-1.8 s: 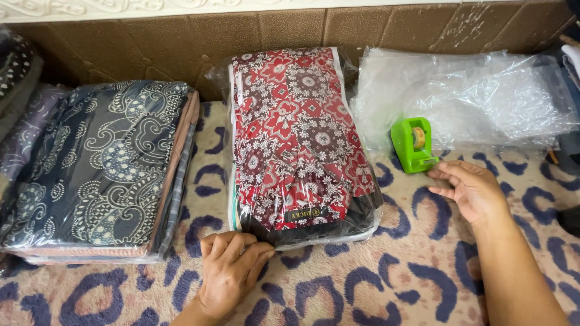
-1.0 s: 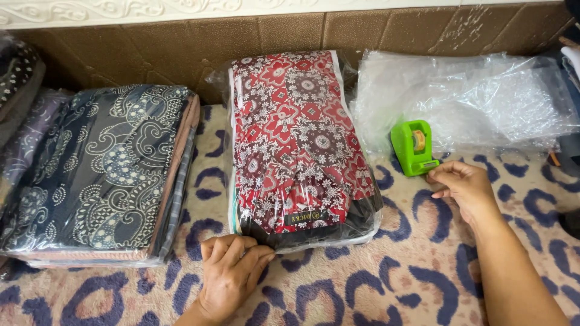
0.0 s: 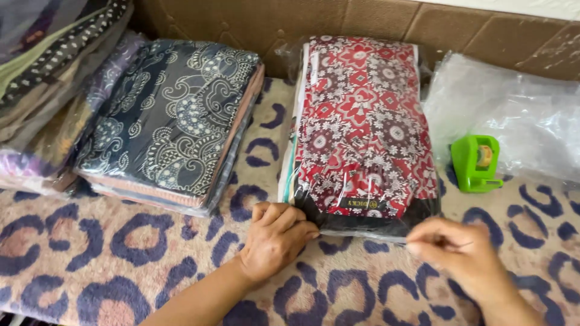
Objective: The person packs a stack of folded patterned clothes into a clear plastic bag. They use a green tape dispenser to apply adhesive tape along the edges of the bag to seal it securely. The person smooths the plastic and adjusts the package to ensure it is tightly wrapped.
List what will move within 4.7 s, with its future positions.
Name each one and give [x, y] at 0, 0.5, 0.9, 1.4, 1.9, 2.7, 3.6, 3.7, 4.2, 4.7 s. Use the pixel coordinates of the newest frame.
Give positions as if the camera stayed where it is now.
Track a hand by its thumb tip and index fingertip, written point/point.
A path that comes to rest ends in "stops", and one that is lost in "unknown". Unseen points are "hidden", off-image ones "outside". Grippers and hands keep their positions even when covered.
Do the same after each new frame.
left hand: [317, 228]/[316, 230] [314, 226]/[315, 229] [315, 228]/[314, 230] [311, 229]/[315, 231] [316, 232]/[316, 225] [309, 232]/[314, 234] [310, 233]/[312, 236] [314, 231]/[310, 233] [314, 233]/[313, 230] [316, 230]/[281, 181]
right hand: [411, 251]/[406, 241] [331, 249]/[329, 247] [332, 242]/[329, 238] [331, 239]/[330, 229] [332, 238]/[331, 234] [331, 245]/[331, 252] [327, 240]/[321, 233] [327, 237]/[321, 232] [328, 234]/[321, 236] [321, 231]/[324, 240]

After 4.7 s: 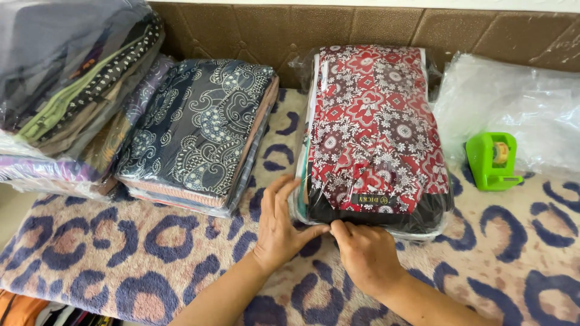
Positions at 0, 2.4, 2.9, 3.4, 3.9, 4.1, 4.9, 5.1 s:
red floral clothes stack in clear plastic bag: [372, 140] [365, 211] [371, 212] [369, 182] [371, 146] [370, 145] [362, 145] [368, 145]
right hand: [335, 229]/[338, 237] [432, 145]/[442, 121] unknown

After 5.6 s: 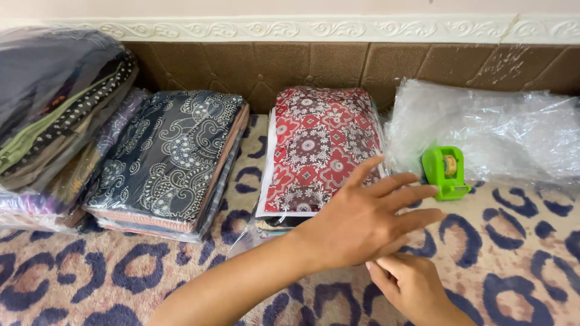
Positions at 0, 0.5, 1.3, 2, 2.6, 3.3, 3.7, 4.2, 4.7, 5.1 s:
left hand: [419, 227]/[438, 215] [348, 248]/[350, 237] [422, 196]/[424, 197] [350, 218]/[391, 189] [351, 220]/[366, 198] [354, 222]/[364, 198] [353, 224]/[365, 200] [353, 224]/[366, 198] [355, 227]/[361, 216] [361, 243]/[367, 238]
right hand: [374, 263]/[387, 278] [362, 250]/[366, 253] [352, 254]/[359, 262] [340, 265]/[344, 261] [473, 184]/[470, 179] [462, 185]/[462, 185] [465, 195]/[468, 195] [465, 197]/[467, 196] [463, 200]/[463, 196] [476, 198]/[474, 194]

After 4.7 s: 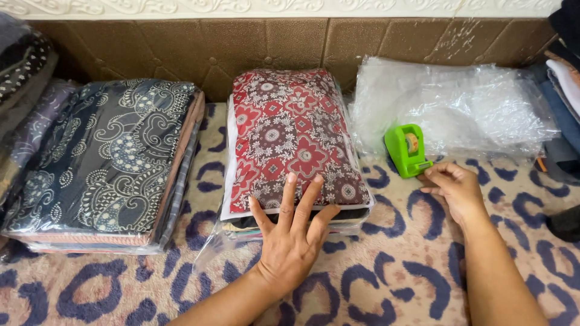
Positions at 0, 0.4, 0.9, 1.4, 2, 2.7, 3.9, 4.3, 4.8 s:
left hand: [329, 217]/[335, 205] [337, 233]/[342, 226] [344, 250]/[345, 248] [355, 251]/[352, 248] [354, 243]/[356, 255] [351, 247]/[337, 240] [344, 239]/[338, 244] [342, 238]/[332, 248] [341, 237]/[329, 250]
right hand: [427, 174]/[427, 171] [439, 172]/[437, 168] [369, 254]/[359, 232] [365, 245]/[359, 220] [357, 249]/[340, 230] [354, 242]/[352, 218] [372, 263]/[370, 255] [359, 252]/[353, 257] [351, 246]/[346, 250]

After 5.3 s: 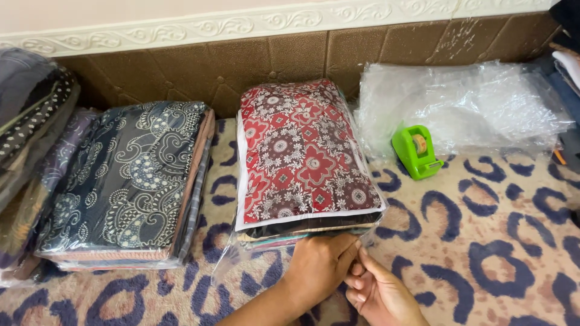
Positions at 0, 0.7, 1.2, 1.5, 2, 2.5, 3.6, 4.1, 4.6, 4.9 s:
left hand: [356, 242]/[345, 256] [346, 243]/[337, 248] [353, 244]/[356, 222] [349, 215]/[374, 191] [257, 252]/[217, 208] [292, 289]/[272, 301] [286, 273]/[279, 276] [283, 274]/[297, 263] [289, 280]/[288, 283] [286, 279]/[288, 282]
right hand: [363, 250]/[360, 261] [352, 245]/[350, 251] [343, 245]/[347, 263] [322, 284]/[329, 296] [356, 245]/[344, 240] [301, 288]/[266, 273] [297, 276]/[295, 271] [310, 279]/[299, 273] [307, 292]/[303, 288] [308, 289]/[309, 285]

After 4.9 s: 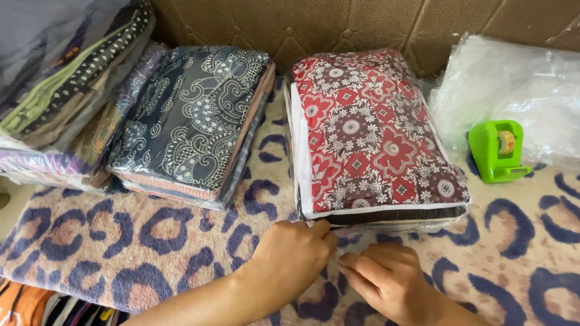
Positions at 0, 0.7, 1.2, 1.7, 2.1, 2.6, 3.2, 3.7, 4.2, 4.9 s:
left hand: [319, 248]/[321, 251] [315, 243]/[314, 256] [327, 251]/[316, 255] [325, 237]/[316, 230] [321, 235]/[335, 230] stops
right hand: [341, 263]/[344, 260] [336, 247]/[338, 253] [335, 249]/[338, 250] [336, 238]/[334, 234] [345, 241]/[340, 234] [549, 158]/[545, 157] [522, 168]/[521, 167] [527, 177]/[527, 179] [523, 179]/[522, 178] [538, 185]/[519, 181]

